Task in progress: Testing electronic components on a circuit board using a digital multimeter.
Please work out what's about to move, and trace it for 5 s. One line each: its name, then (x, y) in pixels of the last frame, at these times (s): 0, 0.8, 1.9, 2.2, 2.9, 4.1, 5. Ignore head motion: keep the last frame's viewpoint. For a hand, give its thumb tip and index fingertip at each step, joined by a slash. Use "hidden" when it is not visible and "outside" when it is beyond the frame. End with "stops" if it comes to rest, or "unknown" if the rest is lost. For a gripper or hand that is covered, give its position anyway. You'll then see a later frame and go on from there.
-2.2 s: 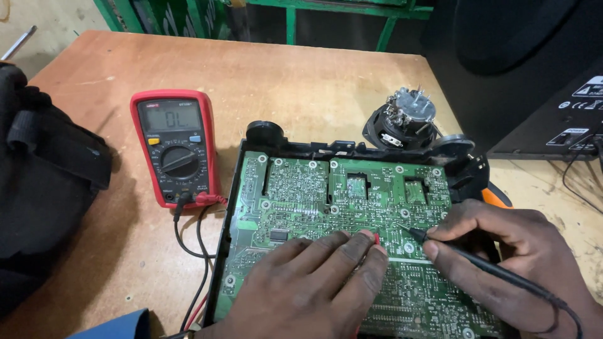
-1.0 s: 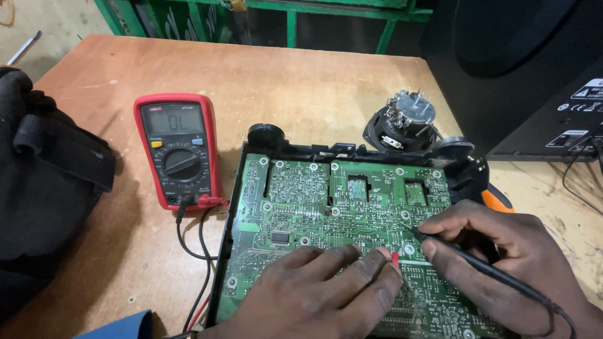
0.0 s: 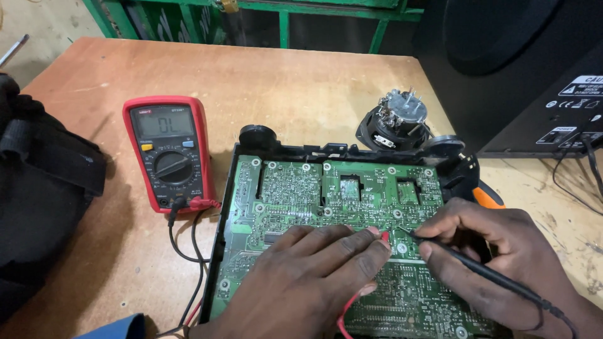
red multimeter probe: (384, 236) (384, 237) (221, 215) (232, 248) (231, 246) (243, 240) (246, 241)
black multimeter probe: (475, 266) (472, 267) (399, 234) (388, 243) (380, 260) (376, 262) (378, 265)
left hand: (376, 299)/(389, 245) (374, 299)/(387, 245) (232, 225)/(257, 208) (253, 262)/(252, 243) (253, 253)/(263, 231) (261, 245)/(273, 219) (264, 247)/(282, 220)
right hand: (418, 249)/(415, 240) (415, 249)/(412, 237) (339, 232)/(341, 219) (328, 235)/(328, 225) (331, 247)/(326, 229) (331, 247)/(329, 233) (334, 252)/(334, 235)

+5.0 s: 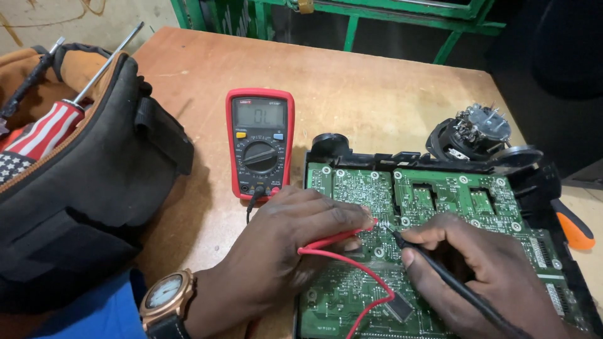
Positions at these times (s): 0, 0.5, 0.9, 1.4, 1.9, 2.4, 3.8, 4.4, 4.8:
red multimeter probe: (337, 237) (337, 237) (341, 239) (343, 237) (309, 231) (298, 213) stops
black multimeter probe: (451, 281) (453, 279) (455, 279) (454, 277) (452, 276) (428, 266) stops
left hand: (358, 246)/(374, 222) (357, 241)/(369, 222) (359, 249)/(380, 224) (357, 245)/(380, 221) (341, 234)/(348, 226) (320, 222)/(328, 217) (326, 218)/(329, 216) stops
right hand: (404, 261)/(402, 244) (406, 258)/(404, 247) (408, 255)/(410, 248) (409, 252)/(409, 245) (404, 258)/(404, 242) (400, 270)/(380, 226) (399, 263)/(380, 233) stops

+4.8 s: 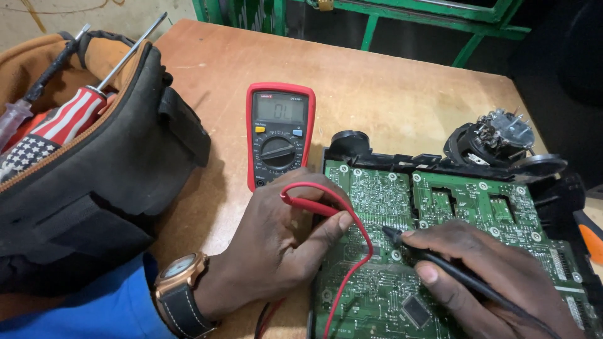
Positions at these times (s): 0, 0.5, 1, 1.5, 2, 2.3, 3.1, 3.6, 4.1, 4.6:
red multimeter probe: (318, 208) (317, 208) (317, 207) (318, 206) (319, 207) (320, 212) (335, 275) (334, 259) (341, 256) (341, 253)
black multimeter probe: (449, 268) (448, 270) (453, 270) (466, 270) (472, 273) (475, 279) (506, 330) (493, 321) (489, 318) (489, 314)
left hand: (350, 212)/(348, 214) (349, 212)/(348, 212) (349, 212)/(345, 214) (348, 212)/(346, 213) (351, 212)/(348, 214) (353, 221)/(349, 217) (378, 296)/(372, 297) (374, 279)/(375, 279) (375, 272)/(372, 270) (377, 270)/(374, 268)
right hand: (418, 267)/(397, 237) (418, 267)/(396, 236) (423, 265)/(402, 236) (431, 265)/(413, 238) (427, 256)/(425, 251) (424, 255)/(419, 222) (448, 318)/(432, 297) (444, 314)/(418, 279) (442, 313)/(415, 280) (441, 309)/(413, 280)

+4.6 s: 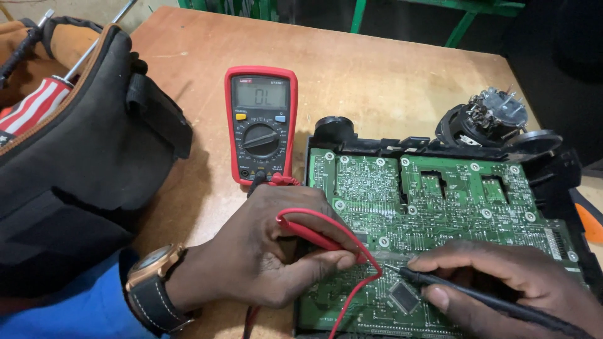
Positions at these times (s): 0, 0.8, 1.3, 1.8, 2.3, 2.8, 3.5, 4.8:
red multimeter probe: (320, 241) (322, 242) (321, 240) (318, 240) (319, 240) (316, 240) (313, 243) (368, 268)
black multimeter probe: (479, 297) (477, 301) (478, 296) (483, 297) (480, 300) (488, 301) (481, 301) (538, 281)
left hand: (356, 257)/(355, 255) (357, 259)/(359, 254) (359, 258)/(359, 255) (355, 259)/(351, 257) (357, 261)/(352, 259) (352, 261)/(348, 262) (350, 265)/(348, 263) (412, 294)/(419, 275)
right hand: (431, 294)/(403, 266) (430, 293)/(403, 272) (433, 288)/(408, 265) (434, 295)/(414, 271) (433, 295)/(408, 270) (437, 296)/(416, 276) (434, 300)/(414, 278) (479, 269)/(453, 242)

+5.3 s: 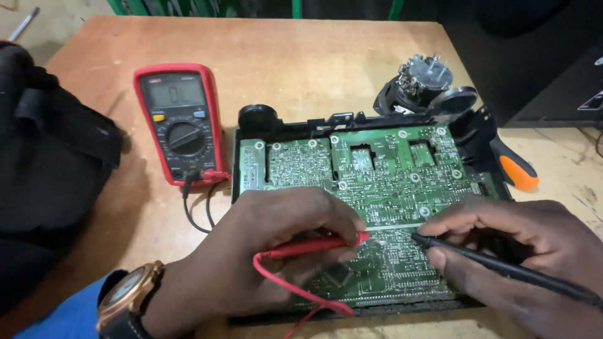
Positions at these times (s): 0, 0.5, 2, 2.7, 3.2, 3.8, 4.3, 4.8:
red multimeter probe: (314, 246) (312, 268) (313, 259) (316, 261) (315, 262) (317, 266) (331, 273) (382, 258)
black multimeter probe: (496, 266) (494, 280) (487, 283) (487, 285) (489, 284) (488, 285) (514, 263) (512, 277)
left hand: (351, 254)/(351, 246) (345, 277)/(353, 269) (340, 276)/(356, 262) (340, 277)/(358, 263) (341, 284)/(344, 271) (344, 273)/(353, 267) (344, 286)/(365, 270) (350, 313)/(388, 267)
right hand: (426, 257)/(419, 242) (424, 271)/(417, 258) (427, 275)/(420, 262) (425, 279)/(418, 262) (425, 278)/(419, 266) (423, 279)/(417, 269) (452, 248)/(436, 238) (444, 266)/(440, 262)

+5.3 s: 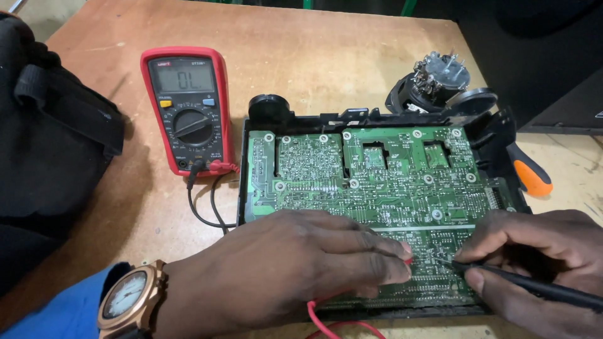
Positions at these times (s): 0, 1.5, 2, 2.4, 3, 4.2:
red multimeter probe: (410, 262) (402, 246) (398, 246) (397, 247) (397, 249) (400, 265)
black multimeter probe: (529, 285) (559, 286) (555, 282) (554, 282) (551, 285) (549, 280)
left hand: (369, 324)/(412, 271) (430, 260)/(449, 234) (426, 259)/(442, 238) (421, 261)/(447, 233) (419, 258)/(444, 239) (423, 276)/(450, 251)
right hand: (458, 267)/(460, 267) (469, 254)/(474, 254) (470, 252)/(476, 252) (471, 253)/(477, 250) (469, 261)/(471, 259) (467, 253)/(469, 250)

